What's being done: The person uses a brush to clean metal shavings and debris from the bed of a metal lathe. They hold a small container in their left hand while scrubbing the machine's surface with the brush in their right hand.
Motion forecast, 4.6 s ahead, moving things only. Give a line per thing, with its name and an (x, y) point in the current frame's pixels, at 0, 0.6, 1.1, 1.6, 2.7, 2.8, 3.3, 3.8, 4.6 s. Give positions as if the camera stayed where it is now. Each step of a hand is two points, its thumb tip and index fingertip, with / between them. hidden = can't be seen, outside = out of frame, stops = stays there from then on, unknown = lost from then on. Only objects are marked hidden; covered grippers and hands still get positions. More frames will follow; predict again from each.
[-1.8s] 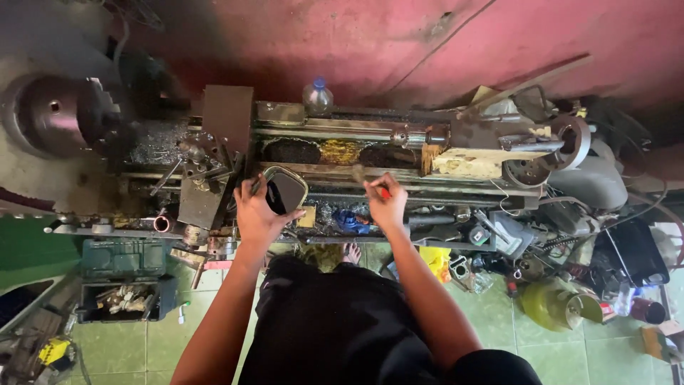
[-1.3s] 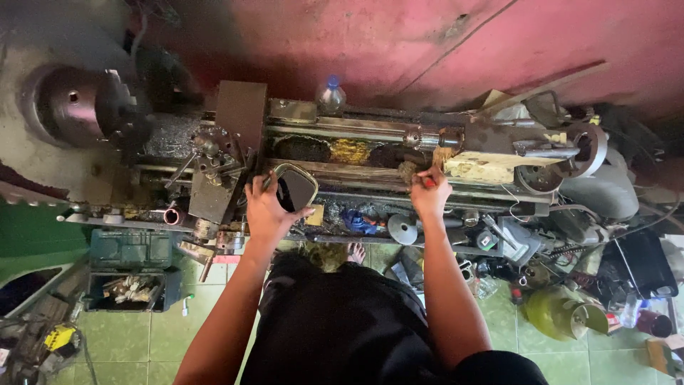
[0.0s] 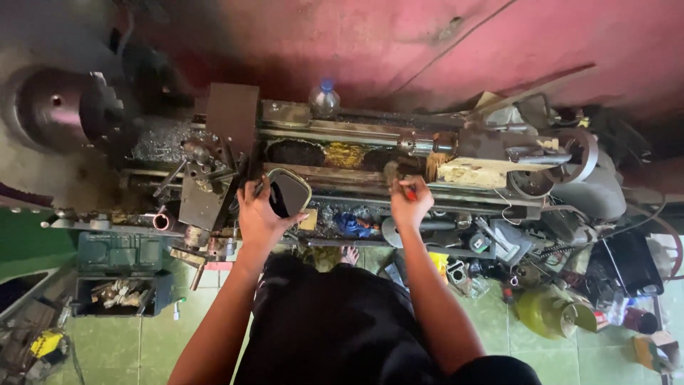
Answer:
red-handled brush: (401, 183) (386, 188) (363, 188) (361, 193) (353, 171) (346, 172) (369, 186) (404, 204) (400, 179)
right hand: (398, 182)/(400, 187) (382, 193)/(384, 194) (355, 192)/(360, 194) (355, 189)/(357, 193) (352, 177)/(352, 180) (341, 173)/(345, 171) (366, 196)/(368, 189) (401, 206)/(404, 204) (400, 188)/(398, 185)

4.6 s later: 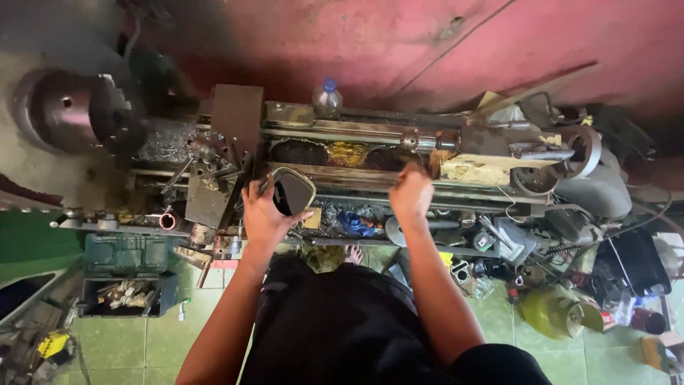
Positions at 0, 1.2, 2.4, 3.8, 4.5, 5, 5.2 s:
red-handled brush: (403, 178) (397, 180) (416, 191) (395, 189) (418, 185) (431, 189) (422, 206)
right hand: (403, 186)/(401, 183) (397, 184)/(396, 185) (410, 188)/(418, 190) (390, 194)/(400, 192) (408, 189)/(416, 187) (426, 190)/(436, 194) (411, 201)/(419, 205)

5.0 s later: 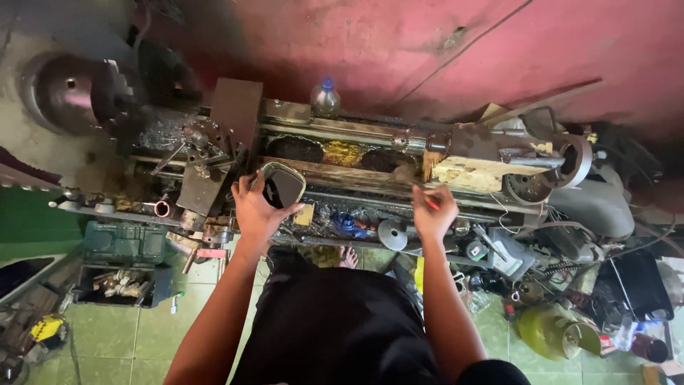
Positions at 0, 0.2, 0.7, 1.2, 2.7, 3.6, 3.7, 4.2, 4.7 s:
red-handled brush: (419, 189) (409, 205) (402, 192) (389, 194) (395, 182) (407, 181) (417, 178) (405, 177) (419, 186)
right hand: (415, 190)/(424, 194) (399, 200)/(406, 204) (397, 197)/(403, 200) (381, 194)/(391, 198) (393, 180)/(396, 175) (407, 176)/(407, 179) (415, 177)/(414, 179) (408, 174)/(409, 175) (420, 183)/(422, 186)

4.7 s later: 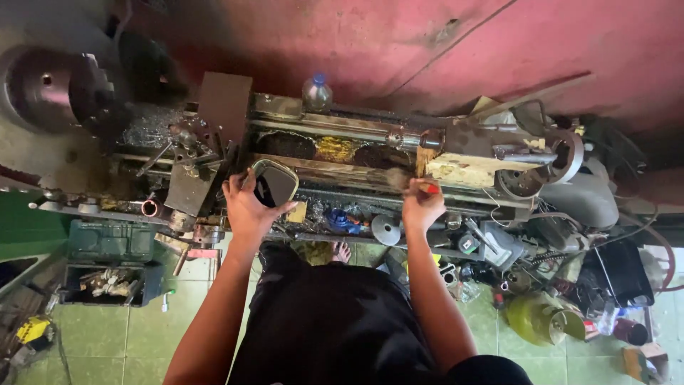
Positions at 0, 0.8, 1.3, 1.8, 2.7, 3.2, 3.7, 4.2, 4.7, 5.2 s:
red-handled brush: (415, 184) (419, 184) (410, 188) (411, 185) (352, 186) (378, 187) (386, 189) (386, 175) (348, 181) (354, 201)
right hand: (416, 181)/(417, 184) (419, 184)/(417, 185) (408, 184)/(409, 187) (408, 183)/(406, 187) (352, 188)/(352, 191) (378, 187)/(378, 186) (384, 189)/(385, 190) (388, 176)/(388, 175) (347, 184)/(349, 184) (355, 199)/(356, 200)

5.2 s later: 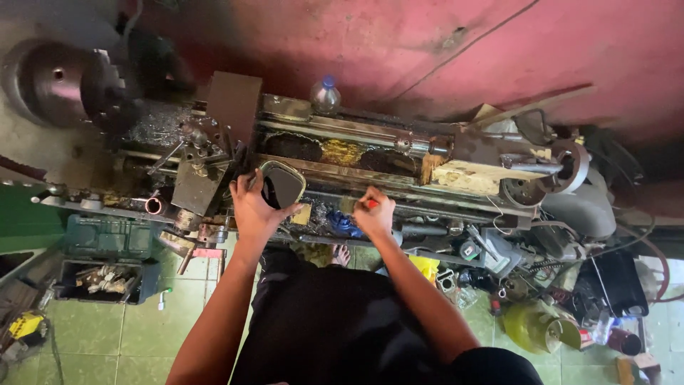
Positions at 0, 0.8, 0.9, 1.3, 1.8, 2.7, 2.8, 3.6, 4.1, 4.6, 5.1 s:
small rectangular container: (282, 185) (282, 185) (281, 183) (282, 184) (283, 183) (284, 184) (284, 184) (283, 183) (281, 186) (279, 211) (281, 207)
red-handled brush: (360, 204) (373, 175) (371, 178) (364, 183) (360, 187) (419, 181) (399, 191) (344, 175) (347, 172) (315, 160) (320, 157)
left hand: (298, 210)/(259, 171) (301, 206)/(258, 170) (301, 208)/(258, 170) (302, 207)/(259, 170) (302, 208)/(262, 169) (301, 208)/(262, 169) (301, 207)/(262, 169) (298, 208)/(262, 168) (292, 214)/(262, 167) (282, 241)/(269, 200) (287, 237)/(272, 196)
right hand: (361, 203)/(362, 204) (376, 175)/(376, 174) (367, 179)/(369, 176) (360, 182)/(361, 184) (358, 186)/(357, 186) (409, 193)/(413, 189) (391, 202)/(393, 197) (335, 180)/(337, 179) (343, 185)/(342, 182) (311, 166)/(310, 166) (317, 152)/(316, 157)

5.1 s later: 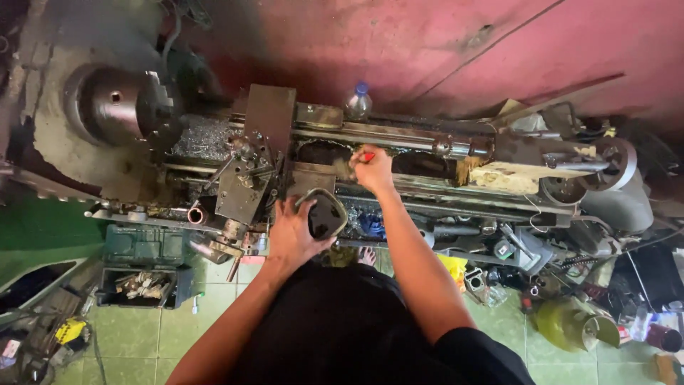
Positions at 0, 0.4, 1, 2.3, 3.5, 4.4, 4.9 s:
small rectangular container: (323, 214) (324, 200) (327, 197) stops
red-handled brush: (356, 163) (376, 164) (407, 175) (418, 177) (385, 178) (358, 159) (377, 157)
left hand: (330, 242)/(314, 203) (336, 224)/(311, 185) (337, 225)/(303, 188) (339, 224)/(304, 181) (335, 221)/(301, 181) stops
right hand: (353, 158)/(353, 163) (373, 169)/(371, 173) (405, 182)/(402, 181) (420, 187)/(419, 185) (377, 178)/(379, 177) (357, 164)/(355, 166) (373, 160)/(373, 164)

